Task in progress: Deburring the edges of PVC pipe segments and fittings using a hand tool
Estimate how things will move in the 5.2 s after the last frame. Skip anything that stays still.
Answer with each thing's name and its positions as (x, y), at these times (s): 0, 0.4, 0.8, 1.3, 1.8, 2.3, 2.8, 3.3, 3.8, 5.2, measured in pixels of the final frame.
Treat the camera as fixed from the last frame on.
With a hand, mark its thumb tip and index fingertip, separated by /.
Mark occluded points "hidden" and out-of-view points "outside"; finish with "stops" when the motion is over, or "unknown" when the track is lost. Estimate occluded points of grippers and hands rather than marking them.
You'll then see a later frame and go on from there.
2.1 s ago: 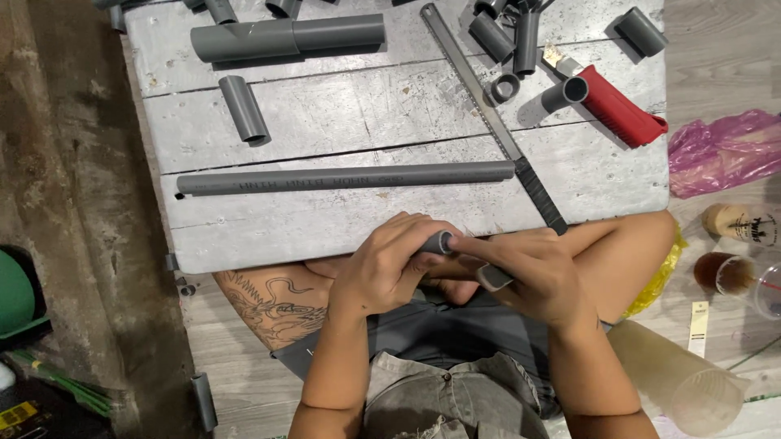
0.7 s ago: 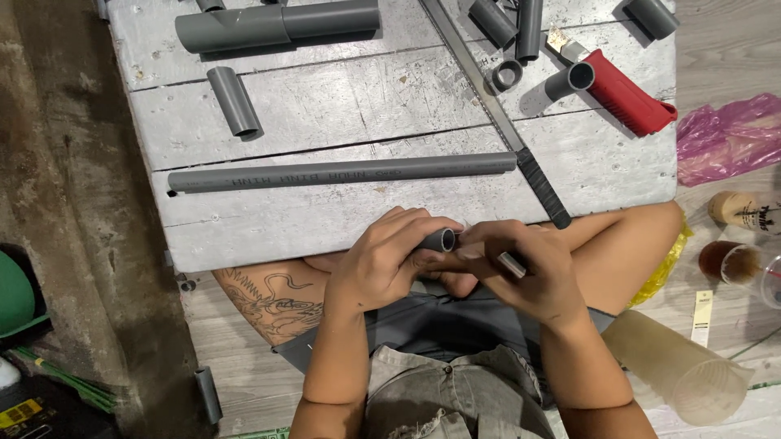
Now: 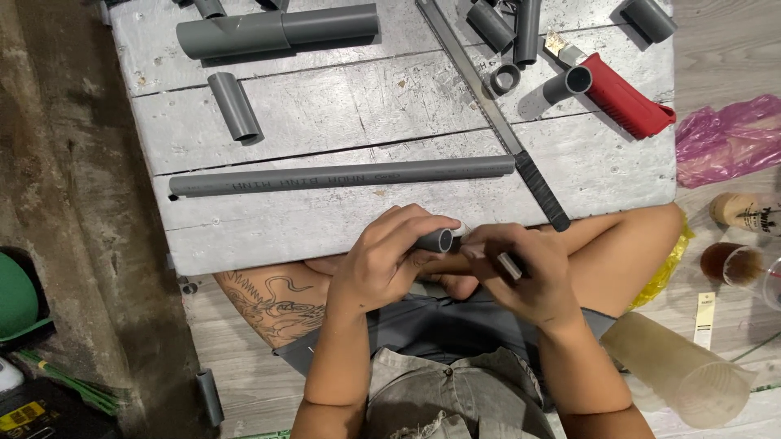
short gray PVC pipe piece: (431, 240) (428, 244) (428, 240) (411, 230) (431, 222) (437, 211) (436, 204) (438, 210) (443, 209) (465, 234)
black sanding file: (509, 265) (488, 294) (489, 249) (478, 235) (476, 233) (471, 228) (467, 223) (472, 228) (490, 227) (398, 213)
left hand: (445, 249)/(456, 220) (441, 246)/(451, 223) (443, 242)/(449, 220) (424, 236)/(435, 213) (442, 227)/(440, 210) (450, 212)/(449, 193) (446, 209)/(442, 192) (450, 212)/(445, 194) (454, 210)/(451, 190) (359, 171)/(363, 159)
right hand: (462, 246)/(457, 236) (446, 270)/(437, 252) (489, 266)/(480, 208) (467, 243)/(445, 224) (469, 243)/(456, 212) (474, 252)/(461, 212) (466, 244)/(447, 199) (474, 252)/(454, 208) (471, 233)/(473, 190) (465, 237)/(451, 219)

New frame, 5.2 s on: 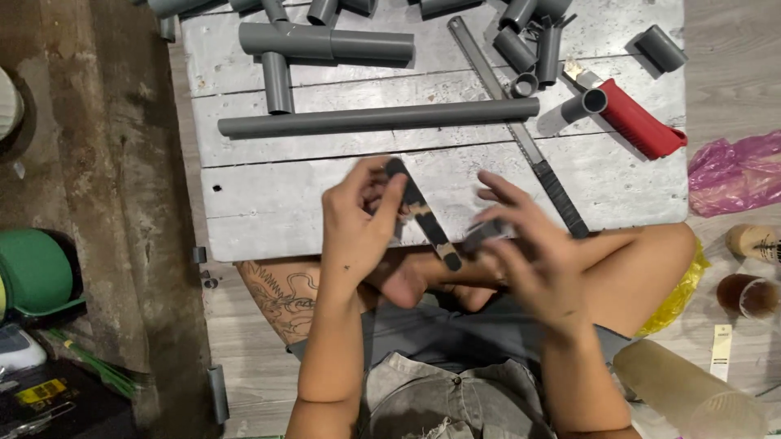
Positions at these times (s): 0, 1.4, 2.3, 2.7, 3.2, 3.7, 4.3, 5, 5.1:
short gray PVC pipe piece: (486, 235) (506, 200) (483, 166) (475, 164) (466, 163) (463, 164) (459, 155) stops
black sanding file: (423, 215) (428, 210) (445, 194) (459, 207) stops
left hand: (391, 175)/(396, 164) (429, 235)/(424, 217) (448, 247)/(456, 208) (476, 265)/(467, 212) (484, 281)/(466, 213) (486, 283)/(466, 216) (488, 279)/(468, 210) stops
right hand: (485, 238)/(474, 222) (496, 200)/(506, 186) (474, 173)/(481, 153) (462, 166)/(468, 148) (458, 169)/(469, 153) (461, 168)/(471, 158) (466, 160)/(467, 150) (470, 156)/(470, 153) (469, 165)/(469, 162)

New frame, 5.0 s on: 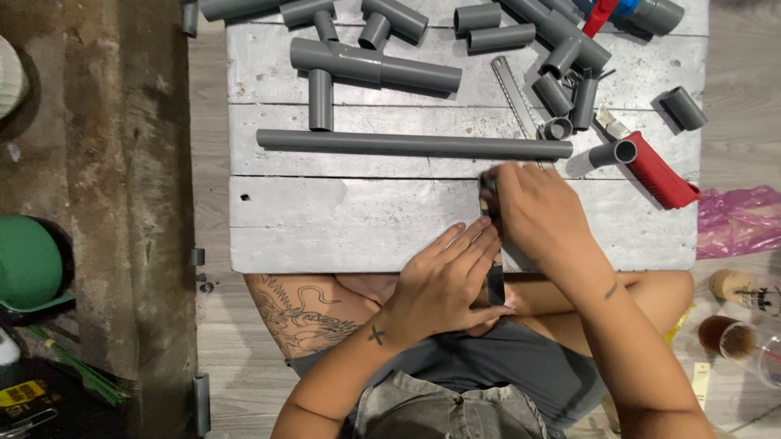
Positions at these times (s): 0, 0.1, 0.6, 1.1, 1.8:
right hand: (503, 188)/(501, 184) (502, 196)/(501, 193) (508, 197)/(509, 198) (496, 191)/(503, 189) (504, 177)/(507, 182)

